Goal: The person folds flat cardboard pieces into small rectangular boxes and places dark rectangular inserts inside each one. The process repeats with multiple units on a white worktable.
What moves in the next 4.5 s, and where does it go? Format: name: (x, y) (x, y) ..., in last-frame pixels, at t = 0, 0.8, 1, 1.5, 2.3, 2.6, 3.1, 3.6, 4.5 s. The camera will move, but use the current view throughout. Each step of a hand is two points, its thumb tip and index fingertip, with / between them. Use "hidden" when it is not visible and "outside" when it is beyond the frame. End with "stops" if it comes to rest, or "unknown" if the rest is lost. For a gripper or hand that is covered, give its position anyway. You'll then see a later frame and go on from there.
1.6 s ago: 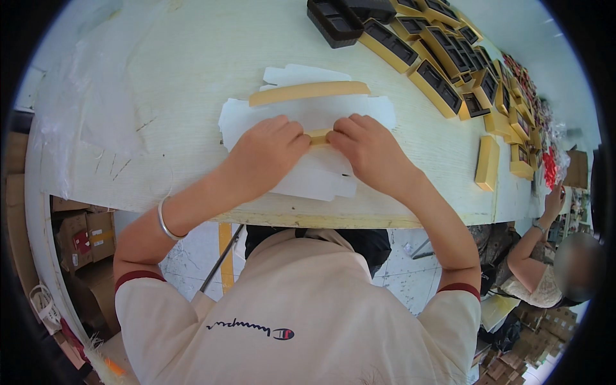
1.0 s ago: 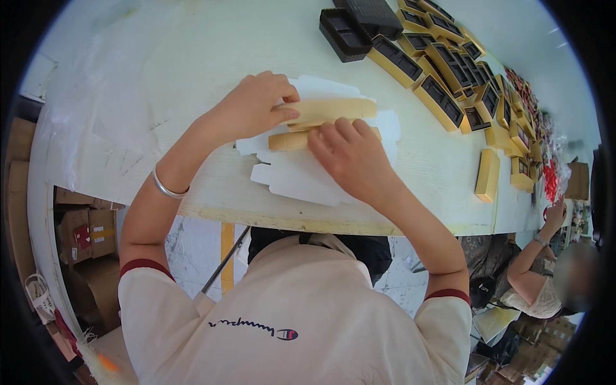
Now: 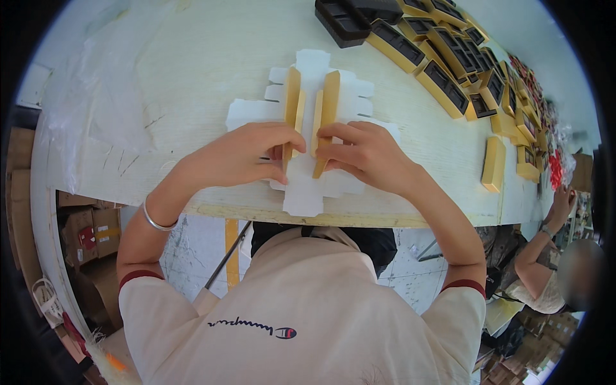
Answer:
gold cardboard box: (308, 132) (303, 124) (308, 128) (306, 119) (321, 100) (308, 130) (301, 116) stops
left hand: (282, 179)/(296, 157) (301, 161)/(300, 154) (310, 171)/(308, 165) (309, 159)/(306, 142) (289, 148)/(299, 120) (285, 170)/(291, 142) (310, 164)/(306, 154) (302, 162)/(303, 157) (295, 158)/(291, 153)
right hand: (335, 167)/(324, 156) (333, 191)/(322, 165) (332, 190)/(327, 171) (327, 169)/(321, 150) (344, 144)/(351, 138) (363, 158)/(335, 138) (322, 162)/(325, 147) (332, 197)/(316, 176) (324, 160)/(311, 154)

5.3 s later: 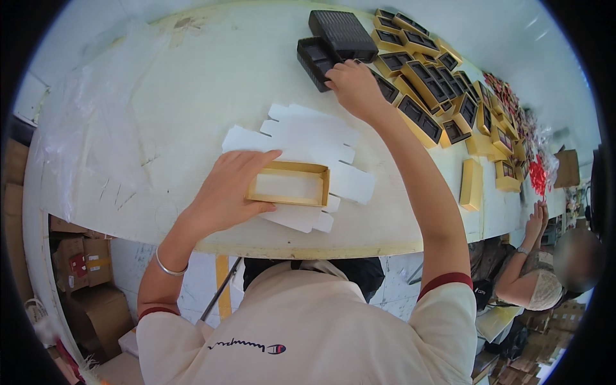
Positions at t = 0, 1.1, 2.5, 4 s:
gold cardboard box: (288, 184) (290, 195) (281, 185) (445, 169)
dark plastic insert: (319, 64) (296, 183) (283, 178) (450, 167)
left hand: (270, 211)/(279, 155) (269, 202)/(287, 159) (289, 211)/(295, 159) (283, 233)/(283, 190)
right hand: (328, 86)/(332, 79) (332, 185)/(330, 162) (309, 247)/(305, 194) (318, 226)/(321, 204)

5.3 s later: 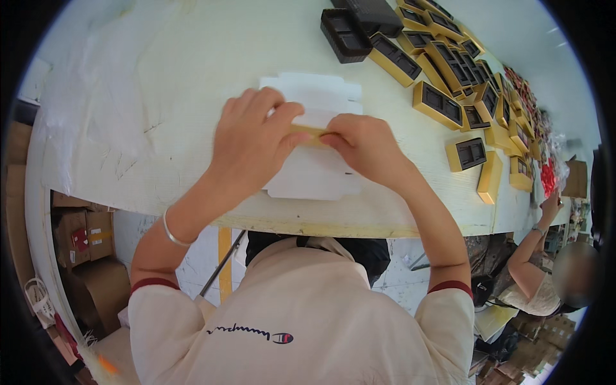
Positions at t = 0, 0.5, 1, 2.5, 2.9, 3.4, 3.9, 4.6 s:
gold cardboard box: (310, 117) (302, 124) (312, 138) (308, 149) (310, 155) (310, 144) (305, 141) (301, 135)
left hand: (298, 139)/(290, 123) (287, 124)/(285, 117) (309, 175)/(315, 138) (279, 158)/(299, 144) (289, 200)/(306, 173) (314, 185)/(314, 178) (308, 181)/(308, 177) (303, 175)/(298, 170)
right hand: (328, 136)/(339, 137) (352, 206)/(351, 180) (328, 161)/(332, 154) (334, 178)/(324, 162) (324, 187)/(328, 180) (324, 193)/(313, 154) (331, 203)/(328, 182) (323, 182)/(316, 172)

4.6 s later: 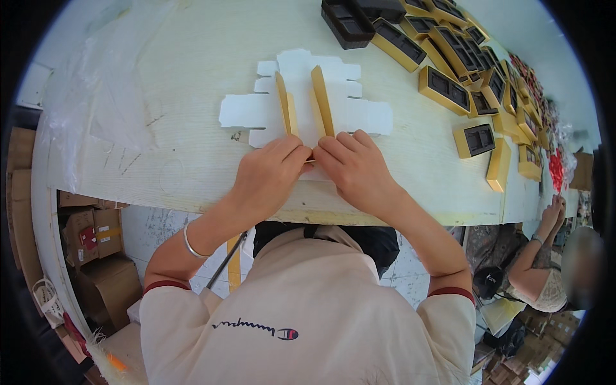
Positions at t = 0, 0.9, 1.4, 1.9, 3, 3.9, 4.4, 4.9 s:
gold cardboard box: (305, 120) (309, 148) (295, 135) (291, 133) (290, 130) (301, 116) (302, 123) (307, 139)
dark plastic insert: hidden hidden hidden hidden hidden (348, 19) outside (321, 125)
left hand: (308, 161)/(303, 156) (276, 166)/(287, 145) (299, 185)/(292, 172) (299, 178)/(293, 173) (296, 178)/(287, 173) (274, 167)/(275, 136) (276, 157)/(278, 102) (282, 155)/(299, 99)
right hand: (329, 168)/(321, 157) (362, 170)/(335, 154) (321, 174)/(331, 171) (329, 191)/(312, 165) (308, 164)/(301, 150) (359, 43)/(360, 32) (394, 20)/(401, 33) (374, 109)/(371, 127)

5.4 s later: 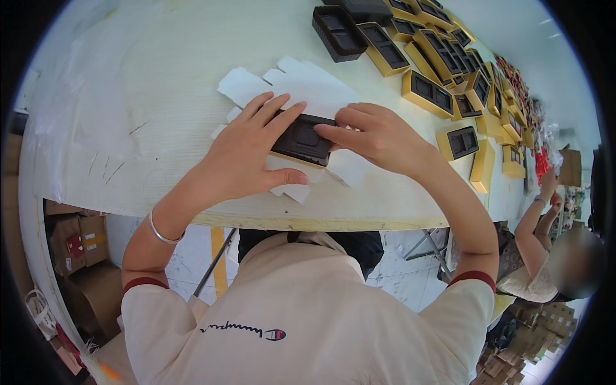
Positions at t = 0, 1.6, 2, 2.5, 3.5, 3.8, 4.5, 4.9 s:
gold cardboard box: (294, 149) (441, 106) (472, 114) stops
dark plastic insert: (300, 137) (447, 102) (477, 111) stops
gold cardboard box: hidden hidden (295, 125) (296, 118) (294, 108) (297, 107) (295, 138) (297, 120)
stack of flat white cardboard blanks: (303, 104) (296, 128) (297, 132) (261, 117) stops
left hand: (295, 177)/(298, 105) (263, 179)/(266, 112) (271, 197)/(273, 148) (272, 154)/(267, 144) (282, 141)/(276, 135) (289, 117)/(291, 97) (306, 129)/(302, 107) (290, 171)/(288, 149)
right hand: (340, 147)/(321, 131) (446, 137)/(458, 108) (322, 199)/(317, 175) (324, 153)/(328, 145) (322, 147)/(322, 145) (318, 123)/(324, 127) (344, 182)/(336, 176) (308, 136)/(310, 132)

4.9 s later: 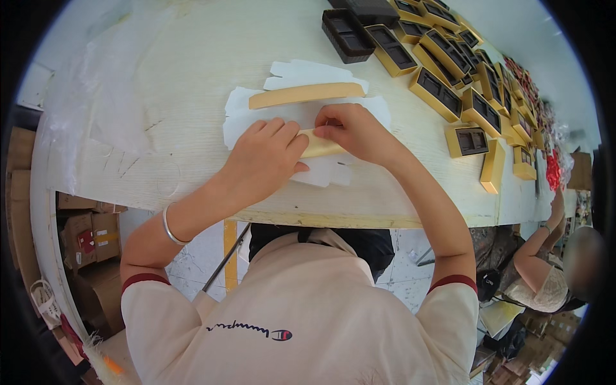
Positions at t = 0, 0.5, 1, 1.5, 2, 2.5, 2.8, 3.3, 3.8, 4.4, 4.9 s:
gold cardboard box: (308, 118) (307, 112) (312, 114) (314, 136) (308, 126) (308, 125) (306, 120) (304, 115) (317, 110) (305, 151) (297, 128)
left hand: (301, 168)/(299, 146) (292, 136)/(292, 132) (276, 106)/(285, 90) (287, 182)/(303, 166) (311, 165)/(309, 151) (306, 166)/(298, 160) (307, 159)/(292, 158) (305, 162)/(302, 149) (279, 134)/(284, 120) (284, 189)/(294, 167) (300, 176)/(307, 151)
right hand: (319, 135)/(321, 131) (335, 136)/(328, 131) (313, 139)/(306, 129) (339, 176)/(331, 161) (318, 164)/(322, 149) (335, 213)/(323, 181) (318, 166)/(325, 145) (325, 163)/(319, 153) (355, 132)/(344, 117) (347, 180)/(325, 166) (317, 166)/(320, 160)

